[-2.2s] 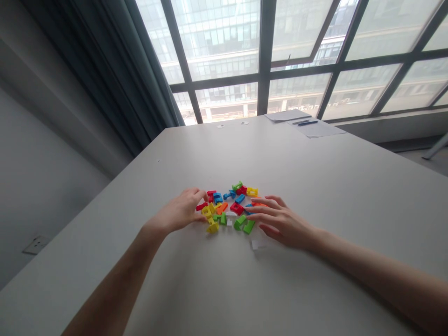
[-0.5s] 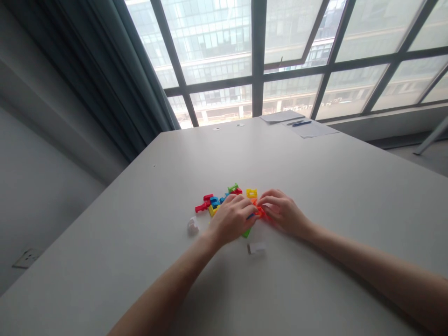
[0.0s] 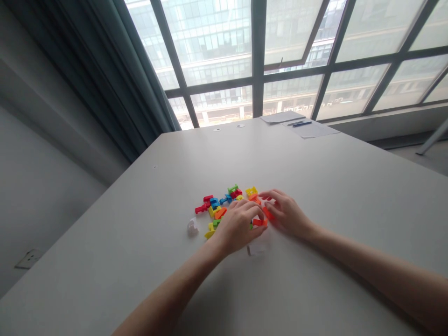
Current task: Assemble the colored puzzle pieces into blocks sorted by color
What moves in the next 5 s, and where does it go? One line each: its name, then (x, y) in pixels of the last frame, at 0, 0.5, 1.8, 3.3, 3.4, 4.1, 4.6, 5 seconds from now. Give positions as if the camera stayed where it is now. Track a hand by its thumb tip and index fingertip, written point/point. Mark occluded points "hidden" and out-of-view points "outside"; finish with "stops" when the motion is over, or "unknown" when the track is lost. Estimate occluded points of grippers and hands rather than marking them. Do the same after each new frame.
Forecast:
pile of colorful puzzle pieces: (225, 207) (225, 207) (229, 219) (217, 217) (218, 218) (222, 217) (222, 218) (214, 219)
orange puzzle piece: (259, 222) (213, 190) (218, 192) stops
orange puzzle piece: (221, 214) (221, 214) (221, 214) (220, 220) (220, 219) (222, 217) (222, 217) (214, 221)
green puzzle piece: (237, 227) (237, 227) (237, 227) (232, 242) (233, 249) (245, 199) (242, 204) hidden
left hand: (265, 224)/(263, 222) (217, 190)/(216, 191) (206, 207)/(205, 201) (214, 242)/(212, 215) (212, 239)/(211, 215) (212, 238)/(202, 207) (212, 240)/(203, 206) (199, 238)/(204, 209)
right hand: (268, 203)/(259, 200) (267, 204)/(259, 198) (258, 242)/(246, 221) (237, 246)/(233, 238) (239, 253)/(235, 247) (249, 200)/(250, 196) (244, 224)/(242, 201) (227, 222)/(227, 201)

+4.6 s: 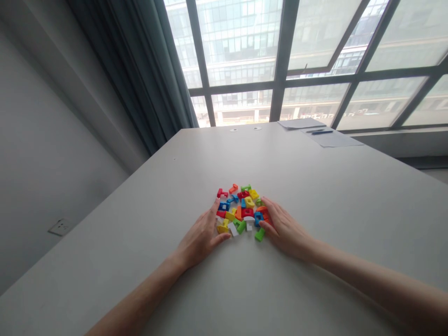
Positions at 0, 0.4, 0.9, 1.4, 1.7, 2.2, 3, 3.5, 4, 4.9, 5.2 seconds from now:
pile of colorful puzzle pieces: (242, 212) (235, 211) (239, 210) (217, 209) (185, 204) (186, 204) (175, 187) (159, 200) (169, 197) stops
left hand: (228, 233)/(222, 200) (216, 228)/(222, 202) (233, 242)/(235, 210) (212, 226)/(205, 197) (178, 215)/(176, 195) (245, 227)/(253, 214) (190, 199)/(199, 191) (198, 184)/(198, 181) (159, 210)/(166, 197) (164, 198)/(170, 189) (164, 207)/(168, 195)
right hand: (260, 222)/(259, 200) (244, 217)/(244, 198) (249, 186)/(247, 179) (222, 185)/(221, 185) (191, 181)/(195, 179) (266, 183)/(259, 178) (310, 206)/(300, 201) stops

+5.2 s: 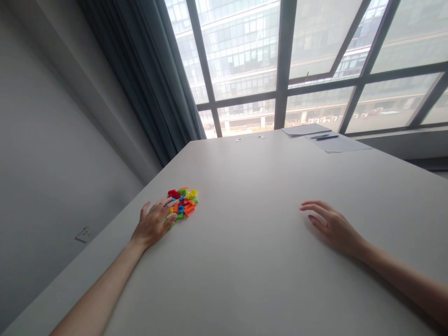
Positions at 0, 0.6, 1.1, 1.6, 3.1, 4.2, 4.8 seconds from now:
pile of colorful puzzle pieces: (180, 205) (178, 205) (178, 205) (178, 205) (178, 205) (247, 206) (254, 210)
orange puzzle piece: hidden hidden hidden hidden hidden (263, 213) (273, 217)
left hand: (173, 216)/(177, 204) (236, 219)/(239, 207) (242, 228)/(248, 216) (242, 228)/(248, 217) (147, 201)/(146, 198) (246, 175)/(253, 183) (240, 228)/(241, 201)

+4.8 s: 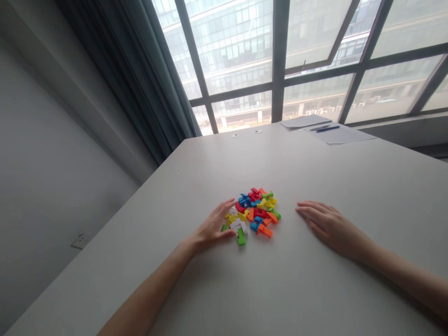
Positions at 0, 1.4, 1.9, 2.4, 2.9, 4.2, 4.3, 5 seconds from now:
pile of colorful puzzle pieces: (252, 214) (255, 203) stops
orange puzzle piece: (272, 217) (272, 217) (274, 220) (276, 228) (304, 190) stops
orange puzzle piece: (265, 231) (265, 231) (263, 224) (257, 229) (257, 231) (271, 234) (274, 229) (301, 200)
left hand: (238, 233)/(238, 202) (257, 226)/(270, 213) (257, 227)/(263, 220) (260, 231)/(262, 228) (254, 234)/(259, 225) (275, 246)/(266, 234) (271, 241)/(266, 229) (228, 206)/(232, 199)
right hand: (308, 220)/(296, 212) (283, 218)/(282, 211) (282, 223)/(270, 215) (282, 233)/(273, 224) (309, 193)/(306, 186) (278, 234)/(277, 233) (282, 226)/(281, 224) (306, 200)/(304, 196)

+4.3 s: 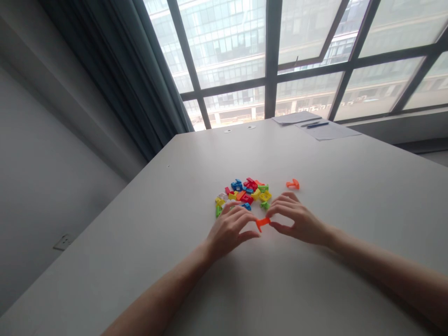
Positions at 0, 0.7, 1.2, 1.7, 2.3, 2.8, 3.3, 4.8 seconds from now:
orange puzzle piece: (263, 223) (291, 194) stops
orange puzzle piece: (259, 183) (259, 183) (259, 183) (259, 183) (259, 183) (258, 184) (266, 181) (302, 203)
left hand: (261, 234)/(256, 224) (220, 202)/(223, 195) (220, 206)/(225, 196) (228, 206)/(230, 195) (224, 202)/(225, 193) (222, 199)/(222, 191) (217, 198)/(220, 190) (238, 214)/(246, 200)
right hand: (272, 220)/(270, 218) (295, 194)/(294, 190) (297, 193)/(291, 188) (296, 192)/(292, 189) (267, 183)/(265, 186) (258, 187)/(260, 186) (266, 180)/(268, 180) (306, 201)/(305, 200)

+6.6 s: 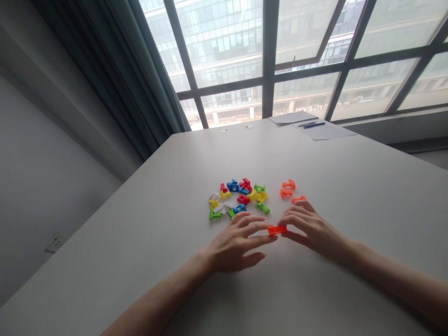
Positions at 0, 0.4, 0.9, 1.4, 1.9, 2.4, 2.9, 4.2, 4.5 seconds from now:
pile of colorful puzzle pieces: (238, 198) (238, 198) (238, 198) (232, 197) (227, 198) (232, 198) stops
orange puzzle piece: (277, 230) (304, 185) (305, 189) (308, 189) (308, 188) (309, 188) (311, 190) hidden hidden
left hand: (265, 255)/(277, 240) (258, 245)/(271, 236) (256, 241)/(268, 233) (271, 213)/(274, 195) (263, 197)/(261, 185) (284, 210)/(288, 196) (280, 208)/(284, 194) (279, 212)/(292, 202) (279, 213)/(295, 208)
right hand: (284, 233)/(280, 229) (309, 187)/(308, 189) (308, 188)/(314, 196) (311, 185)/(317, 193) (309, 189)/(308, 188) (313, 184)/(313, 187) (306, 194)/(301, 192) (299, 203)/(293, 198) (300, 203)/(293, 197)

